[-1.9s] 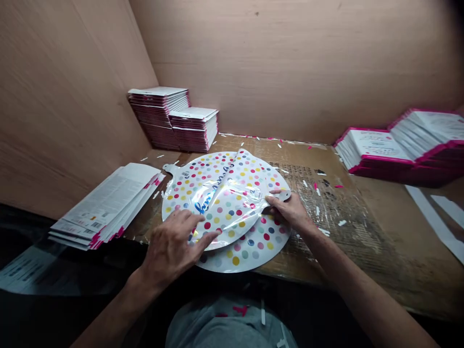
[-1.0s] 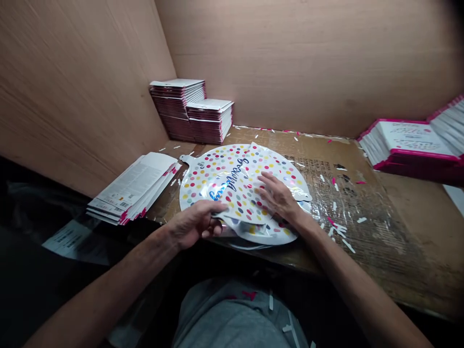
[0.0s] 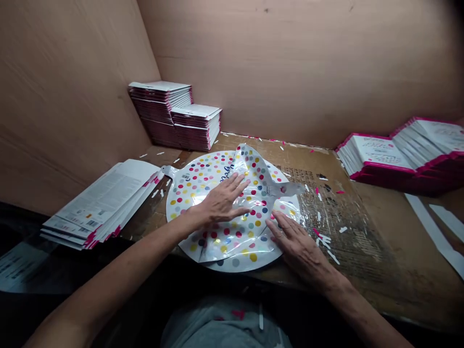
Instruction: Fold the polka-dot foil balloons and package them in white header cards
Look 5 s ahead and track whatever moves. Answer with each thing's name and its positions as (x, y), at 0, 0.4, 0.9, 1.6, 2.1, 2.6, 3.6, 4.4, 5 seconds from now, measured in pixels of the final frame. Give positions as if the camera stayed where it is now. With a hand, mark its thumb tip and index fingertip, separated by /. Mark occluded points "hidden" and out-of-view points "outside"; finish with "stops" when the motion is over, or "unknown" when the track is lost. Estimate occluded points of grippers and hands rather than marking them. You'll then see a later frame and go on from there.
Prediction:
polka-dot happy birthday foil balloon: (243, 208) (238, 209) (254, 176) (255, 178) (255, 179) (244, 194) (220, 198) (216, 201) (205, 201)
left hand: (251, 207)/(246, 181) (261, 178)/(257, 164) (229, 179)/(225, 184) (237, 177)/(232, 165) (241, 173)/(232, 166) (242, 213)/(248, 201) (193, 215)/(198, 212) (193, 213)/(194, 209) (191, 217)/(187, 194)
right hand: (279, 239)/(267, 222) (277, 233)/(259, 215) (275, 175)/(276, 183) (283, 183)/(285, 187) (275, 194)/(269, 192) (251, 225)/(249, 207) (234, 208)/(231, 209) (231, 208)/(226, 203) (218, 192)/(228, 199)

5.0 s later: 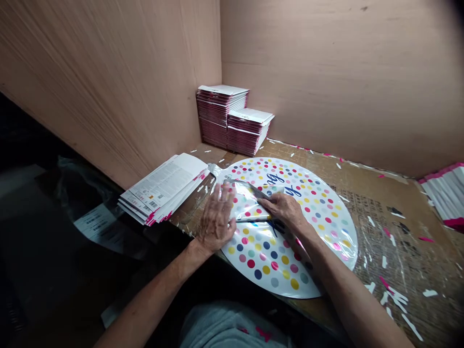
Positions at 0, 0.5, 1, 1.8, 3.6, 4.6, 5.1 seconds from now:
polka-dot happy birthday foil balloon: (248, 205) (254, 209) (269, 205) (266, 236) (306, 237) (301, 235) (302, 250)
white header card sleeve: (163, 182) (163, 182) (163, 182) (163, 182) (293, 185) (307, 183) (287, 190)
left hand: (233, 218)/(234, 194) (230, 208)/(252, 205) (252, 200)/(250, 198) (252, 203)/(250, 199) (287, 204)/(283, 208) (287, 208)/(278, 209) (259, 199)/(294, 204)
right hand: (262, 199)/(270, 209) (250, 228)/(244, 227) (285, 200)/(286, 210) (261, 216)/(264, 216) (313, 215)/(315, 214) (320, 219)/(319, 214) (303, 276)/(304, 241)

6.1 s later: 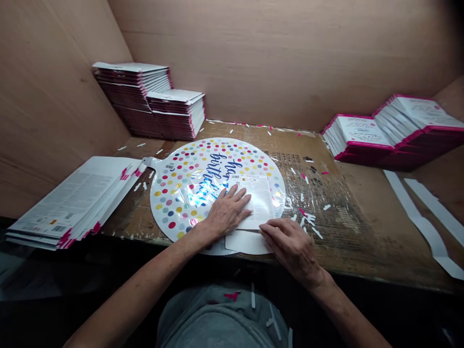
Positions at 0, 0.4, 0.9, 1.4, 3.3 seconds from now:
white header card sleeve: (250, 211) (254, 220) (257, 223) (253, 217) hidden
left hand: (251, 210)/(251, 199) (252, 219)/(252, 205) (257, 220)/(257, 206) (246, 273)/(247, 252) (150, 138)/(147, 135)
right hand: (264, 232)/(260, 228) (258, 239)/(257, 239) (272, 277)/(282, 272) (266, 263)/(261, 250) (243, 185)/(238, 181)

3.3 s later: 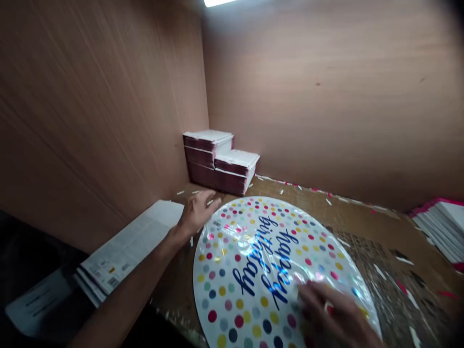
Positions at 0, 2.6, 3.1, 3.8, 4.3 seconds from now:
polka-dot happy birthday foil balloon: (272, 266) hidden (259, 267) (288, 280) (276, 278)
left hand: (216, 199)/(213, 195) (51, 206)/(56, 199) (58, 204)/(34, 202) (224, 239)/(222, 233) (244, 241)/(237, 244)
right hand: (315, 286)/(303, 272) (170, 214)/(175, 214) (212, 235)/(224, 250) (240, 233)/(241, 240) (286, 238)/(287, 246)

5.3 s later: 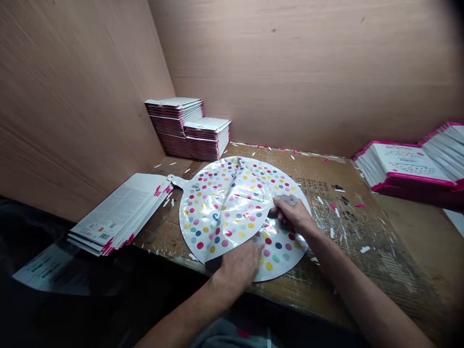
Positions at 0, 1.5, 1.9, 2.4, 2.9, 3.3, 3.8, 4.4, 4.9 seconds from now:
polka-dot happy birthday foil balloon: (246, 215) (261, 217) (275, 222) (262, 218) (257, 216) (270, 196) (272, 189) (268, 189) (266, 189)
right hand: (273, 199)/(272, 212) (270, 219)/(268, 207) (235, 286)/(222, 269) (301, 260)/(315, 240) (293, 245)/(275, 223) (293, 201)/(292, 208) (298, 192)/(297, 198) (293, 193)/(297, 203) (289, 196)/(294, 189)

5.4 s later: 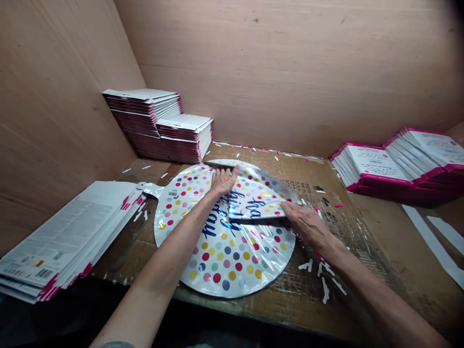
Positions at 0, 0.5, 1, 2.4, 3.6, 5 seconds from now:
polka-dot happy birthday foil balloon: (255, 196) (247, 213) (226, 217) (221, 203) (226, 256) (257, 279)
white header card sleeve: (67, 234) (67, 234) (67, 234) (67, 234) (67, 234) (221, 217)
left hand: (238, 167)/(229, 168) (242, 241)/(256, 228) (199, 240)/(201, 234) (205, 210)/(203, 218) (161, 221)/(160, 213) (224, 243)/(223, 244)
right hand: (293, 212)/(285, 214) (254, 264)/(249, 235) (244, 227)/(243, 232) (235, 199)/(239, 208) (215, 234)/(232, 240) (253, 252)/(259, 258)

